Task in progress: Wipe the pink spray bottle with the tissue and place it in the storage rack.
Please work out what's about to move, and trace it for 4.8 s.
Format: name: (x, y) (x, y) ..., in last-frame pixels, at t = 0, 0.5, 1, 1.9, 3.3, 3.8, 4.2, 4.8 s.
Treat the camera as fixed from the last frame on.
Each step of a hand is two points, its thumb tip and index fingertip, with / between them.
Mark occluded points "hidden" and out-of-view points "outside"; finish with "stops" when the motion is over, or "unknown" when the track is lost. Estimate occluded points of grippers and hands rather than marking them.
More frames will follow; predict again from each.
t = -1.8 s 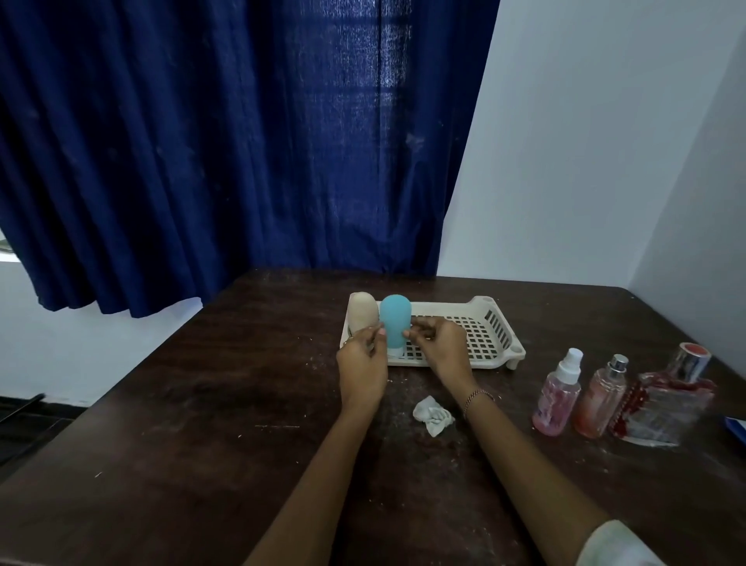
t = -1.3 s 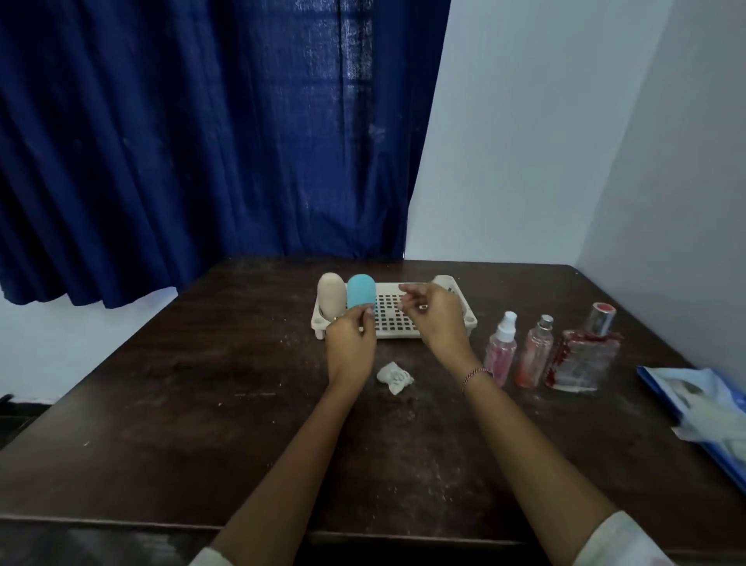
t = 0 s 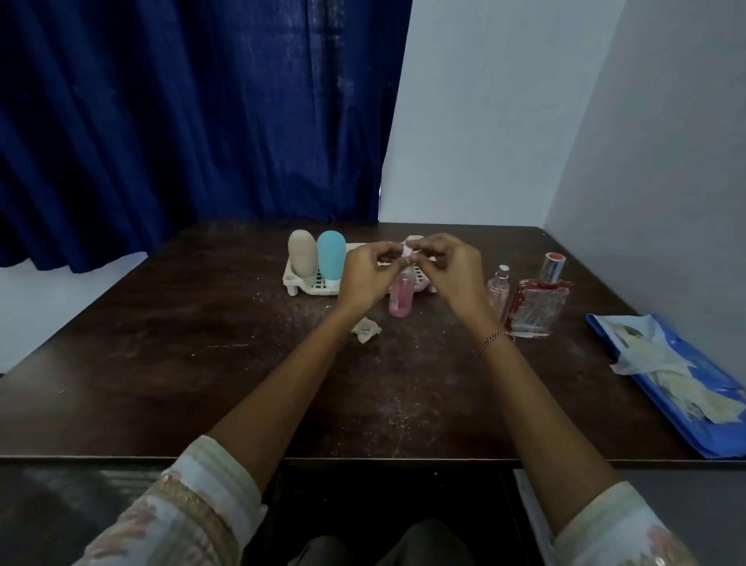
pink spray bottle with white nozzle: (402, 288) (367, 290) (361, 292) (364, 301) (357, 291) (358, 302) (353, 292) (349, 290)
crumpled white tissue: (366, 330) (366, 330) (361, 330) (362, 287) (364, 322) (363, 274) (359, 305) (354, 315)
left hand: (413, 255)/(407, 247) (364, 258)/(360, 248) (358, 258)/(353, 248) (360, 260)/(355, 253) (351, 257)/(352, 251) (358, 259)/(367, 244) (354, 256)/(357, 241) (354, 254)/(353, 240)
right hand: (414, 258)/(410, 242) (373, 293)/(372, 287) (355, 336)/(352, 320) (360, 289)/(357, 277) (364, 330)/(356, 314) (371, 283)/(361, 274) (359, 314)/(354, 295) (355, 319)/(348, 305)

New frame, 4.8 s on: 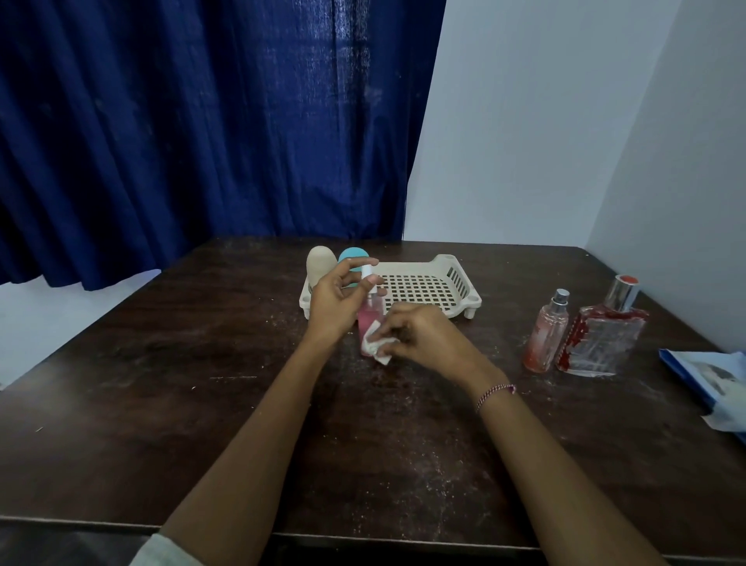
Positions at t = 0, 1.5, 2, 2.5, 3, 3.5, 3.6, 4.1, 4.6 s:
pink spray bottle with white nozzle: (371, 315) (373, 313) (368, 316) (371, 330) (370, 322) (375, 323) (372, 320) (372, 328) (369, 318)
crumpled white tissue: (377, 344) (379, 352) (369, 346) (378, 316) (377, 328) (376, 322) (373, 341) (378, 308) (374, 353)
right hand: (378, 350)/(369, 333) (377, 358)/(370, 340) (373, 353)/(365, 335) (379, 322)/(369, 302) (378, 338)/(373, 319) (381, 328)/(374, 312) (376, 348)/(368, 330) (389, 313)/(377, 295) (377, 354)/(367, 336)

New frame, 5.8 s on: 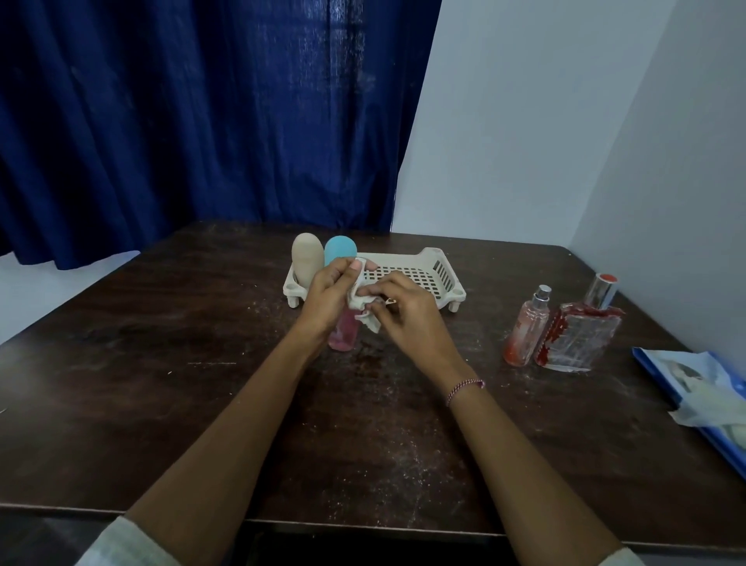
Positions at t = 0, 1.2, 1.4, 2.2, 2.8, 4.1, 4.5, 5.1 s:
pink spray bottle with white nozzle: (346, 321) (337, 309) (317, 294) (337, 295) (345, 300) (358, 307) (351, 321) (348, 310)
crumpled white tissue: (365, 301) (362, 307) (349, 316) (355, 311) (357, 305) (376, 281) (368, 295) (360, 295)
left hand: (360, 261)/(377, 266) (339, 251)/(364, 258) (303, 243)/(324, 243) (331, 252)/(349, 260) (341, 255)/(360, 262) (365, 252)/(380, 239) (370, 271)/(378, 276) (359, 252)/(365, 259)
right hand: (371, 300)/(360, 285) (360, 295)/(358, 275) (344, 313)/(342, 290) (342, 299)/(350, 285) (346, 296)/(347, 285) (382, 275)/(381, 267) (367, 291)/(371, 281) (362, 298)/(361, 287)

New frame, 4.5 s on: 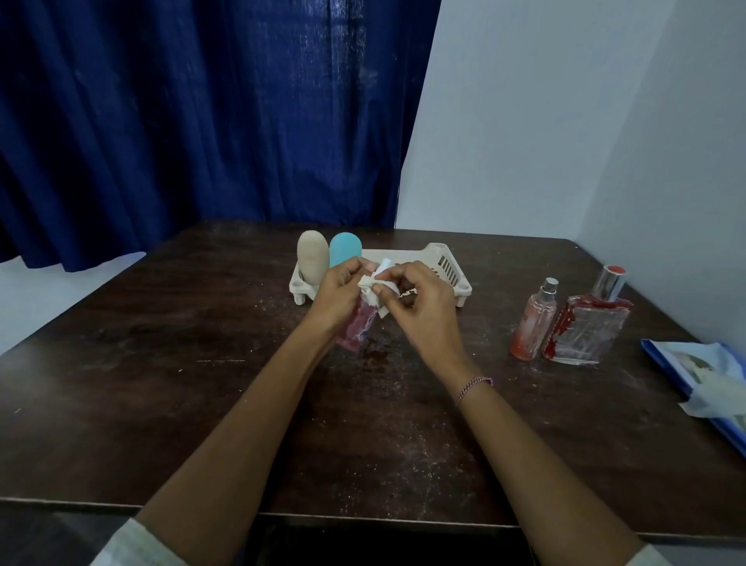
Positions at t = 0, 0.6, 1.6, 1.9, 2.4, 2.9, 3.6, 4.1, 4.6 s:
pink spray bottle with white nozzle: (360, 316) (356, 306) (360, 289) (371, 291) (389, 256) (379, 256) stops
crumpled white tissue: (377, 291) (369, 291) (370, 348) stops
left hand: (378, 266)/(386, 271) (367, 248)/(372, 255) (354, 238)/(369, 240) (366, 244)/(379, 244) (375, 271)/(375, 262) (377, 275)/(374, 267) (372, 280)/(371, 273) (364, 280)/(365, 275) (357, 280)/(356, 270)
right hand: (376, 286)/(380, 276) (371, 294)/(370, 282) (376, 295)/(385, 300) (362, 308)/(367, 286) (375, 275)/(391, 257) (375, 278)/(386, 262) (372, 286)/(377, 274) (369, 287)/(383, 266) (401, 279)/(405, 262)

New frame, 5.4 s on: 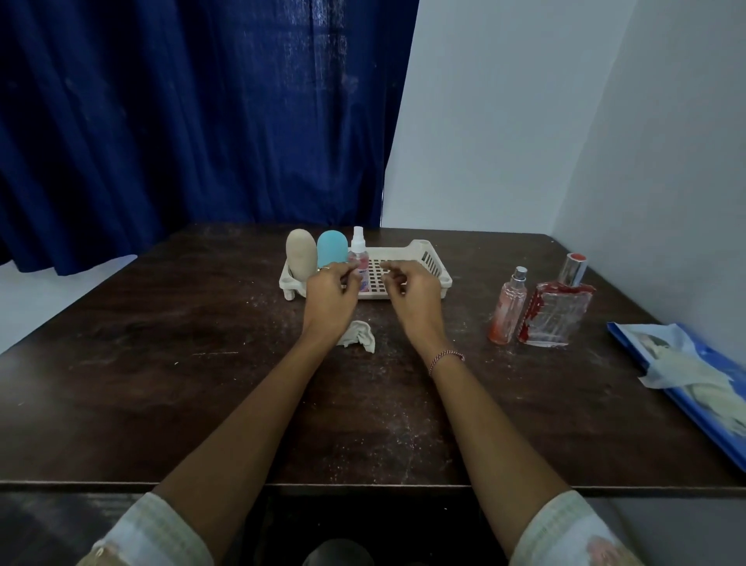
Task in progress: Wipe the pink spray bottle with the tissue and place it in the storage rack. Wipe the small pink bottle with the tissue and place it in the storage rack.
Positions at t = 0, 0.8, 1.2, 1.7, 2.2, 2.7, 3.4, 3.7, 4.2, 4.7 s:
small peach-pink bottle with silver nozzle: (507, 309) (503, 313) (414, 272) (364, 277) (362, 286) (366, 298) (371, 301) (371, 300) (369, 295) (365, 295)
crumpled white tissue: (358, 336) (358, 336) (358, 336) (354, 338) (360, 308) (376, 273) (380, 286) (363, 294) (368, 308) (367, 314)
left hand: (359, 269)/(357, 259) (506, 281)/(505, 287) (425, 241)/(419, 230) (368, 248)/(365, 238) (365, 254)/(364, 255) (369, 261)/(371, 255) (374, 266)/(376, 259) (374, 265)/(376, 258) (368, 260)/(368, 256) (366, 260)/(367, 256)
right hand: (389, 274)/(385, 260) (522, 267)/(512, 263) (445, 229)/(443, 217) (350, 328)/(348, 320) (364, 308)/(363, 295) (381, 269)/(376, 268) (373, 285)/(386, 269) (365, 294)/(363, 287) (367, 307)/(369, 292) (371, 314)/(371, 311)

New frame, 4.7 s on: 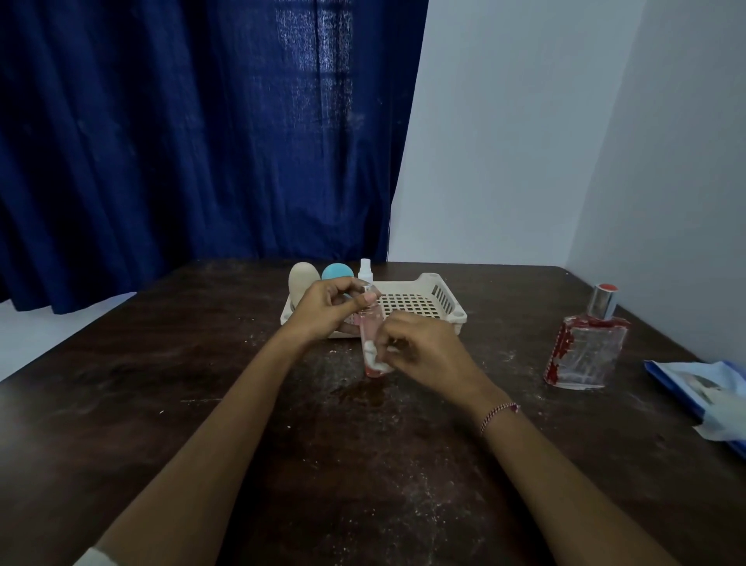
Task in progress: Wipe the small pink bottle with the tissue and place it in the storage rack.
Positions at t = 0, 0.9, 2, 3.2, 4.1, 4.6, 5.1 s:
small peach-pink bottle with silver nozzle: (372, 334) (383, 348) (366, 330) (365, 331) (365, 349) (356, 323) (365, 338)
crumpled white tissue: (375, 356) (388, 319) (357, 361) (354, 370) (381, 325) (359, 346) (380, 308)
left hand: (373, 295)/(374, 292) (379, 303)/(394, 298) (369, 297)/(382, 288) (368, 297)/(386, 289) (386, 296)/(406, 293) (364, 274)/(377, 260) (381, 279)/(401, 273)
right hand: (379, 356)/(379, 352) (388, 316)/(401, 278) (367, 365)/(350, 351) (367, 371)/(349, 355) (394, 324)/(382, 308) (376, 348)/(362, 333) (394, 313)/(382, 290)

